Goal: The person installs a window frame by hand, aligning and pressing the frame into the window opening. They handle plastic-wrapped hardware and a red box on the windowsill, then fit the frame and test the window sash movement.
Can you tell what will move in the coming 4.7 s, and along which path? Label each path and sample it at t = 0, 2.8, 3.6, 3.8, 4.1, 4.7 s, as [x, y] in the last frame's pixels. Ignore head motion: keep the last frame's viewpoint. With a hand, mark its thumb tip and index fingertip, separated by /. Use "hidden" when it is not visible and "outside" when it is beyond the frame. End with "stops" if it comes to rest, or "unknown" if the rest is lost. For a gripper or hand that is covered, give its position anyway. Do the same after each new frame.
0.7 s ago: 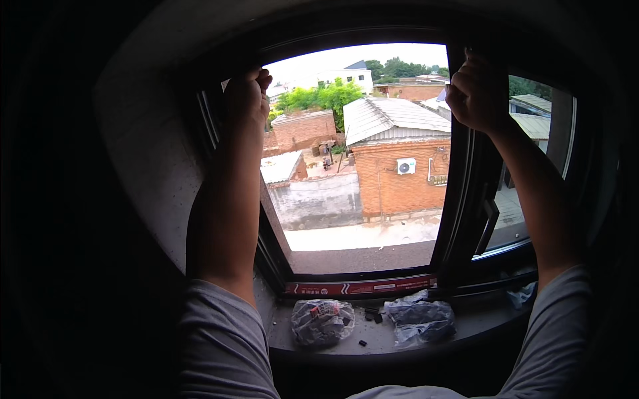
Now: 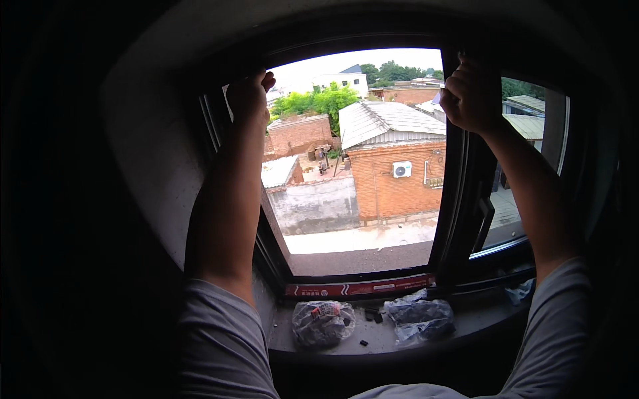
small black plastic spacer: hidden [360, 319] [286, 323] [210, 275] [207, 254] [208, 256]
small black plastic spacer: hidden [364, 320] [351, 327] [338, 303] [298, 263] hidden
left hand: [261, 66]/[259, 64] [356, 321]/[360, 319] [280, 322]/[283, 325] [216, 279]/[215, 281] [209, 251]/[204, 251] [209, 254]/[204, 252]
right hand: [448, 86]/[458, 96] [367, 325]/[366, 316] [354, 330]/[351, 325] [338, 305]/[337, 301] [298, 261]/[301, 258] [263, 197]/[264, 199]

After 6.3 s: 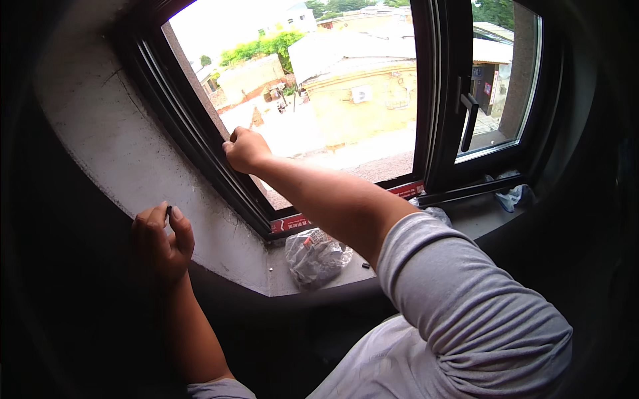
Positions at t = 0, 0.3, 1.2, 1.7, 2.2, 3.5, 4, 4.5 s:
small black plastic spacer: [169, 210] [179, 219] [365, 129] hidden hidden hidden hidden hidden
left hand: [171, 206]/[165, 205] [186, 219]/[182, 213] [361, 128]/[362, 123] [412, 72]/[410, 76] [408, 70]/[408, 72] [410, 69]/[411, 78] [404, 69]/[400, 70] [352, 223]/[348, 223]
right hand: [227, 141]/[234, 140] [371, 202]/[375, 201] [468, 212]/[471, 213] stops

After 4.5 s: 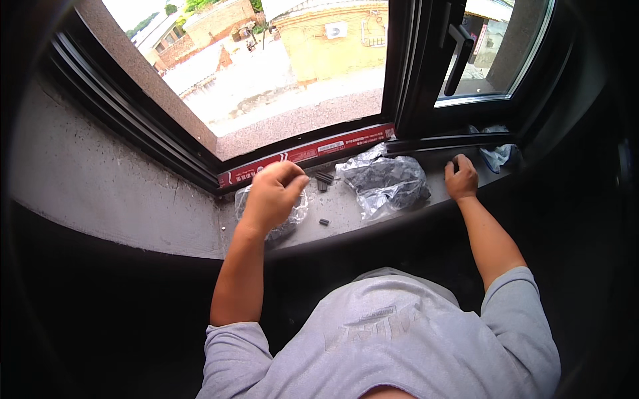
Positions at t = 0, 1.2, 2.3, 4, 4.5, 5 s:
small black plastic spacer: hidden [343, 190] [366, 185] [234, 164] [239, 164] hidden
left hand: [304, 175]/[300, 175] [342, 177]/[348, 187] [373, 188]/[360, 184] [228, 165]/[232, 162] [230, 168]/[236, 162] [227, 172]/[234, 163]

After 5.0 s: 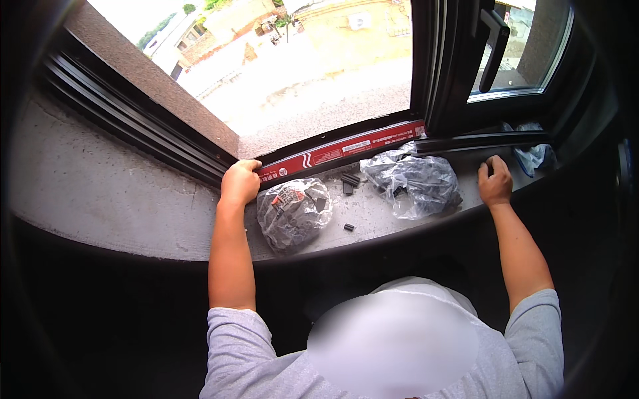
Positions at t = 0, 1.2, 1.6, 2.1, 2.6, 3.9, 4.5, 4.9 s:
small black plastic spacer: hidden [362, 122] [373, 122] [383, 123] hidden hidden hidden hidden
left hand: [250, 172]/[258, 162] [367, 127]/[362, 117] [397, 127]/[391, 123] [381, 118]/[379, 119] [383, 120]/[382, 117] [418, 130]/[419, 128] stops

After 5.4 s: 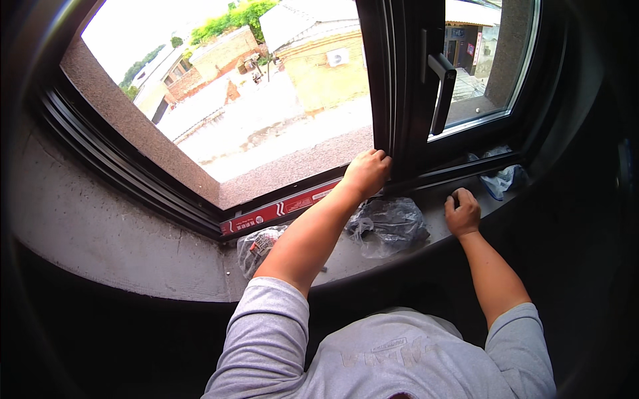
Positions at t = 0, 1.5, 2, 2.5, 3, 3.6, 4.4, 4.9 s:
red protective tape strip: [297, 202] [283, 208] [248, 248] outside [237, 342] [245, 327] hidden hidden
left hand: [386, 171]/[383, 169] [361, 194]/[357, 189] [207, 289]/[212, 286] unknown
right hand: [451, 197]/[455, 198] [451, 197]/[455, 197] [451, 194]/[456, 194] [457, 192]/[461, 191] [458, 186]/[462, 185] [466, 174]/[472, 168] [458, 145]/[457, 147] [299, 349]/[294, 347]

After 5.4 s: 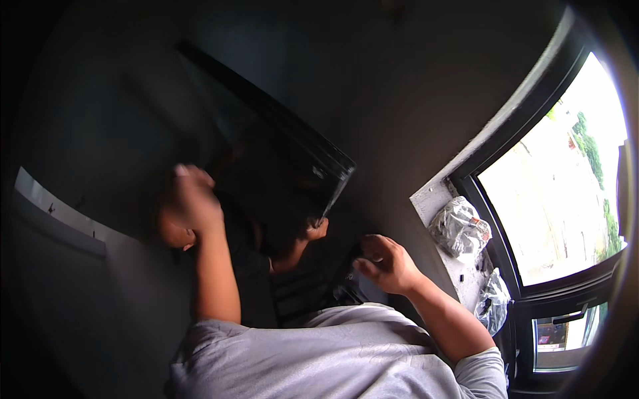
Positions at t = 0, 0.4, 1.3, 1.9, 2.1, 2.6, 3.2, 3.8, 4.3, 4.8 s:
glass pane: [270, 150] [294, 146] [395, 118] hidden hidden [600, 245] [595, 227] [589, 211] [589, 209] [589, 205]
left hand: [183, 175]/[200, 175] [226, 101]/[234, 99] [176, 11]/[201, 15] unknown
right hand: [356, 266]/[363, 243] [348, 233]/[365, 209] [413, 271]/[427, 254] unknown

